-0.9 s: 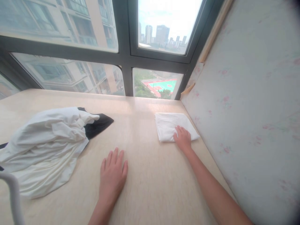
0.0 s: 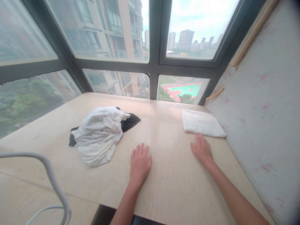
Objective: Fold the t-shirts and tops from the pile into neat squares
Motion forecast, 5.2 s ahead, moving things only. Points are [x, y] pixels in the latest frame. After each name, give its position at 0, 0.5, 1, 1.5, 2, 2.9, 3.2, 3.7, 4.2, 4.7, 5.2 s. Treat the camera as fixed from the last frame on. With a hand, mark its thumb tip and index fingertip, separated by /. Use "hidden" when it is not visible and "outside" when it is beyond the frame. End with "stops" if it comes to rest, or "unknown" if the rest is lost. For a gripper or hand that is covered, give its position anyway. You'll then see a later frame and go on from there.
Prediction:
white t-shirt with cartoon mouse print: [97, 124] [97, 124] [99, 127] [147, 178] [159, 178] [177, 177] [181, 178] [176, 172] [163, 170] stops
left hand: [148, 156]/[148, 147] [129, 145]/[129, 139] [123, 135]/[119, 130] [182, 199]/[187, 199] [181, 200]/[187, 180] [151, 155]/[147, 148] [164, 171]/[165, 163] [201, 201]/[204, 194] [152, 150]/[151, 153] [151, 153]/[150, 155] [152, 155]/[152, 155]
right hand: [193, 143]/[195, 135] [189, 150]/[187, 143] [189, 149]/[187, 142] [189, 149]/[188, 143] [189, 149]/[189, 143] [191, 151]/[189, 144] [189, 149]/[188, 143] [190, 149]/[189, 142] [189, 148]/[188, 143] [192, 162]/[188, 155] [181, 205]/[176, 191]

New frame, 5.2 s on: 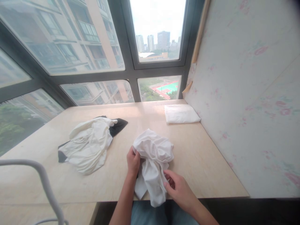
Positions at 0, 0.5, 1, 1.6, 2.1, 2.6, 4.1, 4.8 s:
white t-shirt with cartoon mouse print: [153, 162] [155, 168] [148, 169] [157, 170] [157, 168] [157, 162] [155, 160] [154, 165]
left hand: [140, 150]/[140, 150] [150, 147]/[151, 143] [153, 200]/[155, 207] [146, 195]/[147, 195] [144, 196]/[144, 191] [118, 169]/[117, 168] [132, 169]/[129, 166] [124, 173]/[130, 175]
right hand: [165, 182]/[162, 173] [158, 194]/[152, 188] [151, 148]/[148, 138] [194, 175]/[188, 158] [193, 168]/[189, 163] [198, 163]/[195, 158] [182, 138]/[180, 138] [182, 147]/[181, 148]

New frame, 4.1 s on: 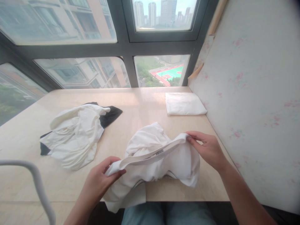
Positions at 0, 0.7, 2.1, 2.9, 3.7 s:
white t-shirt with cartoon mouse print: [152, 162] [150, 165] hidden [145, 132] [143, 139]
left hand: [123, 171]/[121, 167] [114, 175]/[122, 174] unknown
right hand: [188, 138]/[184, 136] [184, 145]/[182, 145] unknown

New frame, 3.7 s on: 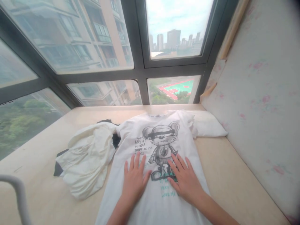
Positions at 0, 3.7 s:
white t-shirt with cartoon mouse print: [157, 164] [163, 132]
left hand: [148, 171]/[146, 157] [82, 115]/[80, 114]
right hand: [169, 178]/[167, 161] [237, 69]/[232, 70]

